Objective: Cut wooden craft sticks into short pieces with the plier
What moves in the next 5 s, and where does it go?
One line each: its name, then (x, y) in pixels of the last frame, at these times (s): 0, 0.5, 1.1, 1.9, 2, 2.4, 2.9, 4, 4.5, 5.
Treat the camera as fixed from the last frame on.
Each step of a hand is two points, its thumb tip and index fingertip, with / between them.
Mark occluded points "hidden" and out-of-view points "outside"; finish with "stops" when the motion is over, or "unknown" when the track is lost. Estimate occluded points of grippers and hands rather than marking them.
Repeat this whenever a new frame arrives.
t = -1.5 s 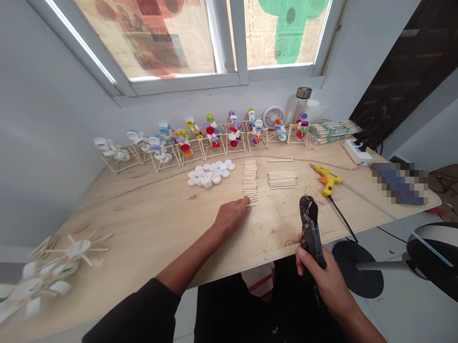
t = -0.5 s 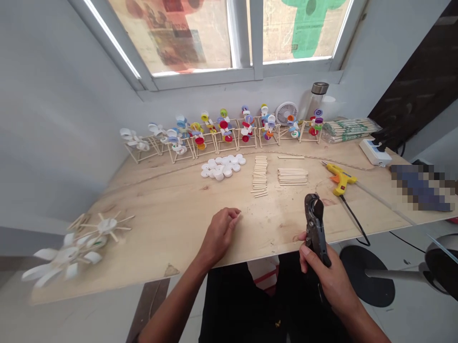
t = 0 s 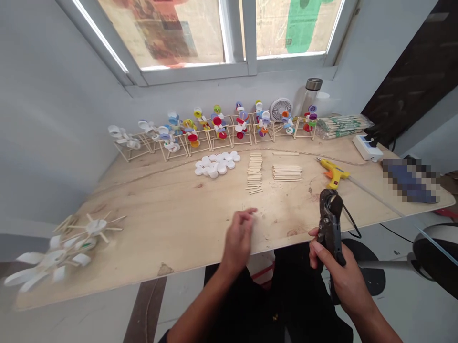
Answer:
black cutting pliers: (331, 227) (367, 236) (351, 227) (344, 225) (343, 224) (338, 224) (335, 223) (308, 203) (309, 206) (310, 208)
short wooden stick: (252, 214) (317, 226) (263, 183) hidden hidden hidden hidden (281, 235) stops
long wooden stick: hidden hidden hidden hidden (292, 179) (294, 179) (302, 186) (286, 225) stops
left hand: (255, 225)/(256, 227) (315, 221)/(313, 226) (260, 185)/(259, 187) (284, 183)/(286, 184) (284, 182)/(286, 183) (281, 180)/(285, 180) (290, 195)/(295, 193) (289, 230)/(286, 233) (286, 231)/(285, 237) (287, 231)/(286, 238)
right hand: (314, 241)/(310, 237) (343, 244)/(336, 242) (335, 238)/(328, 232) (330, 235)/(322, 234) unknown

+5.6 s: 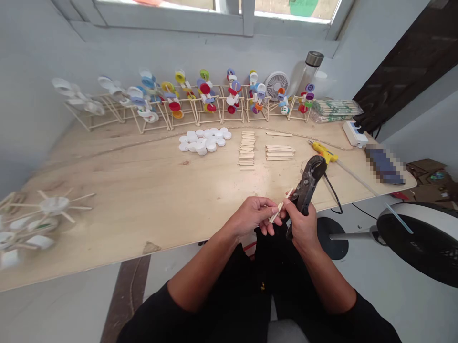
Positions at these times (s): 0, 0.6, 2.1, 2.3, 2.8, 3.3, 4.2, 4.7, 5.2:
black cutting pliers: (306, 188) (306, 188) (268, 205) (268, 204) (265, 205) (265, 205) (264, 202) stops
short wooden stick: (276, 213) (275, 212) (255, 187) (254, 186) (253, 187) (253, 188) (234, 183) (223, 180) hidden
long wooden stick: (281, 206) (282, 204) (266, 182) (265, 182) (264, 183) (264, 183) (264, 182) stops
left hand: (283, 210)/(280, 216) (282, 210)/(281, 214) (252, 191)/(252, 198) (249, 191)/(250, 198) (248, 192)/(251, 198) (248, 191)/(249, 199) (248, 186)/(251, 193) (243, 178)/(238, 180) (253, 186)/(255, 187)
right hand: (285, 199)/(287, 196) (285, 198)/(287, 196) (261, 226)/(258, 216) (260, 224)/(258, 216) (258, 223)/(256, 216) (257, 222)/(256, 217) (257, 216)/(257, 218) (258, 213)/(257, 213) (259, 215)/(258, 213)

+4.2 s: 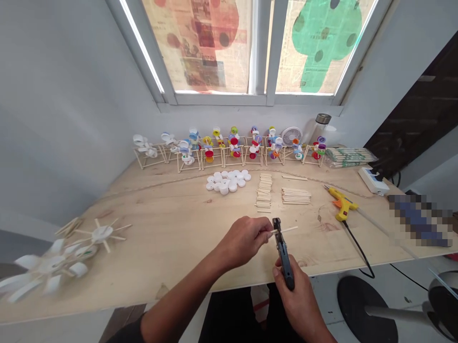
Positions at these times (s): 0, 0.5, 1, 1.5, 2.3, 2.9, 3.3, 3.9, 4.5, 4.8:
black cutting pliers: (283, 252) (285, 246) (283, 248) (281, 253) (278, 251) (274, 247) (273, 237) (278, 241) (280, 251) (279, 254)
short wooden stick: (256, 230) (246, 226) hidden hidden hidden hidden hidden hidden hidden hidden
long wooden stick: (283, 231) (281, 227) (283, 227) (285, 231) (283, 230) (277, 221) (274, 216) (279, 219) (281, 229) (283, 233)
left hand: (268, 234)/(271, 241) (264, 226)/(259, 226) (273, 234)/(274, 235) (272, 239)/(275, 242) (271, 234)/(269, 245) (264, 227)/(266, 232) (260, 223)/(265, 223) (260, 226)/(264, 224) (266, 238)/(266, 244) (268, 242)/(265, 256)
right hand: (275, 268)/(275, 271) (276, 264)/(275, 264) (278, 267)/(276, 264) (279, 271)/(278, 267) (278, 270)/(277, 267) (271, 258)/(271, 259) (269, 252)/(268, 251) (273, 263)/(272, 257) (280, 273)/(277, 261) (281, 274)/(275, 256)

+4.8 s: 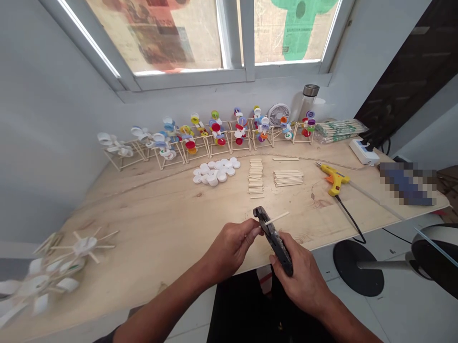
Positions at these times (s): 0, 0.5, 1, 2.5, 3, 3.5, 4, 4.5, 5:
black cutting pliers: (273, 239) (273, 243) (271, 236) (269, 234) (269, 230) (268, 225) (267, 223) (267, 228) (268, 235)
long wooden stick: (275, 219) (273, 221) (271, 216) (269, 214) (267, 210) (265, 205) (264, 202) (260, 209) (265, 216)
left hand: (259, 231)/(258, 245) (259, 231)/(261, 247) (254, 228)/(256, 233) (256, 222)/(258, 232) (254, 220)/(255, 228) (251, 216)/(252, 220) (248, 213)/(250, 217) (249, 218)/(252, 226) (251, 227)/(252, 236)
right hand: (277, 258)/(269, 242) (275, 258)/(270, 250) (273, 253)/(272, 252) (272, 250)/(270, 246) (268, 246)/(269, 247) (265, 238)/(267, 240) (265, 238)/(266, 239) (266, 245)/(265, 242) (269, 251)/(268, 250)

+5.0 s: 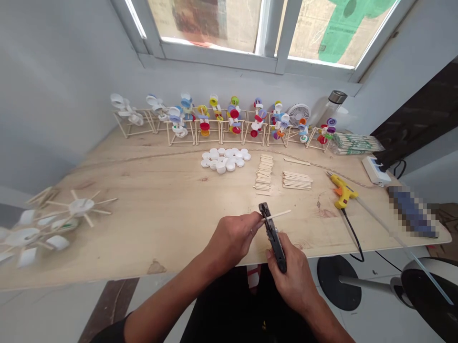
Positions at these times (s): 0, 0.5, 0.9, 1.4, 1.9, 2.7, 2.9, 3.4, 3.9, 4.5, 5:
black cutting pliers: (273, 235) (274, 237) (273, 233) (271, 227) (278, 224) (288, 226) stops
left hand: (261, 224)/(259, 233) (262, 226)/(259, 231) (261, 222)/(259, 226) (259, 215)/(257, 221) (251, 211)/(253, 216) (264, 191)/(265, 193) (264, 190)/(265, 190) (277, 182)/(277, 183) (277, 180)/(279, 181) (279, 181)/(279, 181) (264, 172)/(264, 174)
right hand: (272, 252)/(270, 250) (273, 254)/(271, 253) (271, 249)/(270, 249) (268, 241)/(269, 243) (269, 239)/(270, 241) (276, 240)/(274, 239) stops

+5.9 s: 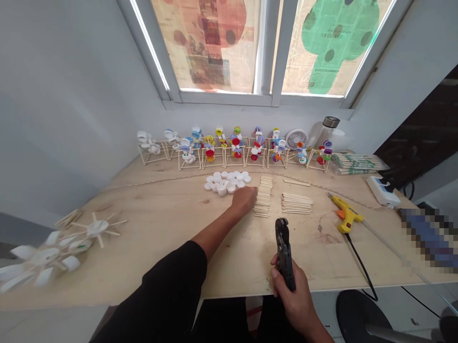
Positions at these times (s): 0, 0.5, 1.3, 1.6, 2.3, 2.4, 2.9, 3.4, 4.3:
black cutting pliers: (285, 252) (285, 252) (320, 257) (325, 256) (327, 260) (326, 254) (310, 246) (303, 251) (296, 251)
short wooden stick: hidden hidden hidden hidden hidden hidden (266, 259) (252, 257) (264, 279)
long wooden stick: hidden hidden (298, 213) (301, 214) (294, 228) (292, 237) (285, 265) (278, 273) (272, 270)
left hand: (257, 200)/(253, 196) (248, 205)/(249, 206) (273, 218)/(274, 217) (288, 218)/(291, 216) (282, 234)/(283, 235) (282, 244)/(282, 247) (280, 263)/(277, 266) (263, 259)/(264, 255) (278, 277)/(272, 301)
right hand: (273, 269)/(270, 265) (273, 271)/(270, 265) (303, 265)/(301, 260) (311, 264)/(307, 257) (311, 263)/(307, 255) (307, 260)/(306, 249) (291, 252)/(292, 252) (284, 259)/(286, 260) (276, 260)/(279, 269)

